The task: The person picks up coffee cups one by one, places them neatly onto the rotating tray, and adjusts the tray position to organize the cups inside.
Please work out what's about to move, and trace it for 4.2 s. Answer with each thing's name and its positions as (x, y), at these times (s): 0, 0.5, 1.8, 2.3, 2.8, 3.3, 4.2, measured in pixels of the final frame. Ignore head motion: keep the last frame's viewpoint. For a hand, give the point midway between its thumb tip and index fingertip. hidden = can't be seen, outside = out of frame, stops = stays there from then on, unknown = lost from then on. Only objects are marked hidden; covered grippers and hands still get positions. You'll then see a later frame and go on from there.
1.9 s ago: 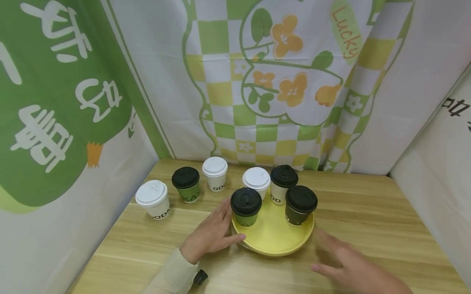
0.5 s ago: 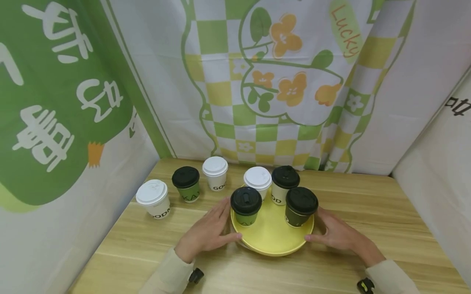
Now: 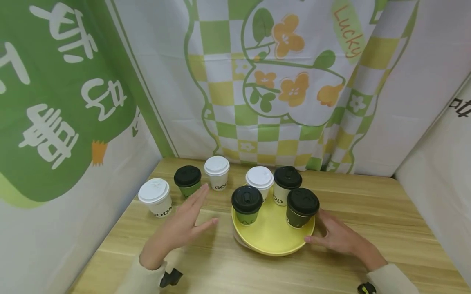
white coffee cup with white lid: (156, 198) (156, 198) (156, 197) (157, 197) (157, 197) (157, 199) (186, 200)
left hand: (207, 200) (153, 188) (155, 195) (155, 195) (155, 194) (155, 195) (183, 199)
right hand: (297, 216) (296, 218) (297, 217) (297, 220) (308, 200) (301, 200) (303, 204)

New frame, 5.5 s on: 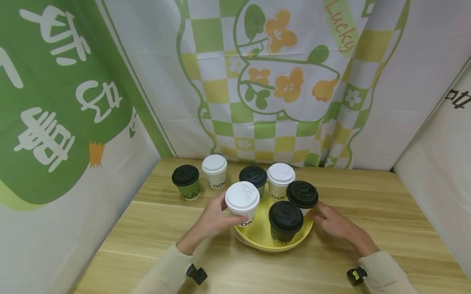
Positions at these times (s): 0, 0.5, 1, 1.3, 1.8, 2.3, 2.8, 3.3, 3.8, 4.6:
white coffee cup with white lid: (243, 204) (251, 208) (254, 209) (254, 209) (252, 211) (255, 208) (259, 206) (263, 203) (269, 202) (270, 202)
left hand: (237, 201) (245, 206) (249, 208) (250, 208) (246, 210) (247, 208) (252, 205) (255, 204) (259, 203) (254, 205)

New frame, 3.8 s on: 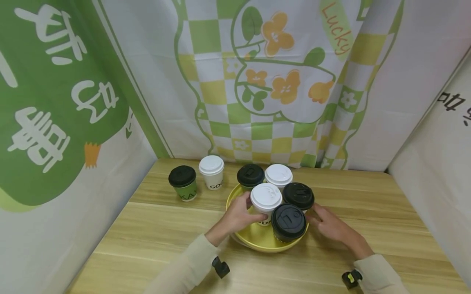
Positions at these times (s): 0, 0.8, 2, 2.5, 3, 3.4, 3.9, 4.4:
green coffee cup with black lid: (183, 183) (183, 183) (183, 183) (183, 183) (184, 182) (184, 183) (182, 184) (204, 181)
left hand: (256, 204) (251, 205) (171, 196) (176, 186) (181, 183) (181, 182) (179, 184) (200, 184)

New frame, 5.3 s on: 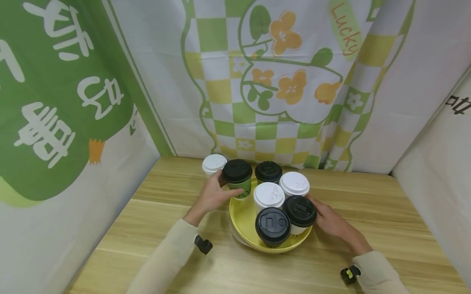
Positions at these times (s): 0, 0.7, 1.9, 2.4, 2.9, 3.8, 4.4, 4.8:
green coffee cup with black lid: (238, 178) (244, 185) (252, 185) stops
left hand: (232, 178) (236, 183) (230, 190) (205, 188) (205, 175) (211, 169) stops

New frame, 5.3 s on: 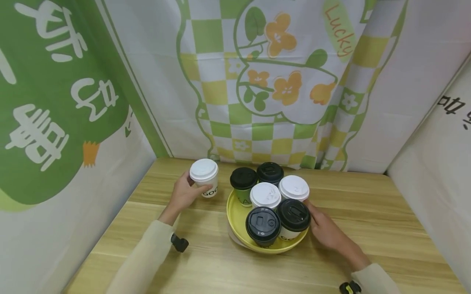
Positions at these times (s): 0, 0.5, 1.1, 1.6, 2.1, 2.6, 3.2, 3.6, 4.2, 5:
white coffee cup with white lid: (205, 177) (205, 183) (213, 183) (224, 185) (232, 190) (233, 192) stops
left hand: (200, 175) (199, 182) (207, 182) (219, 184) (227, 189) (228, 192) (228, 195) stops

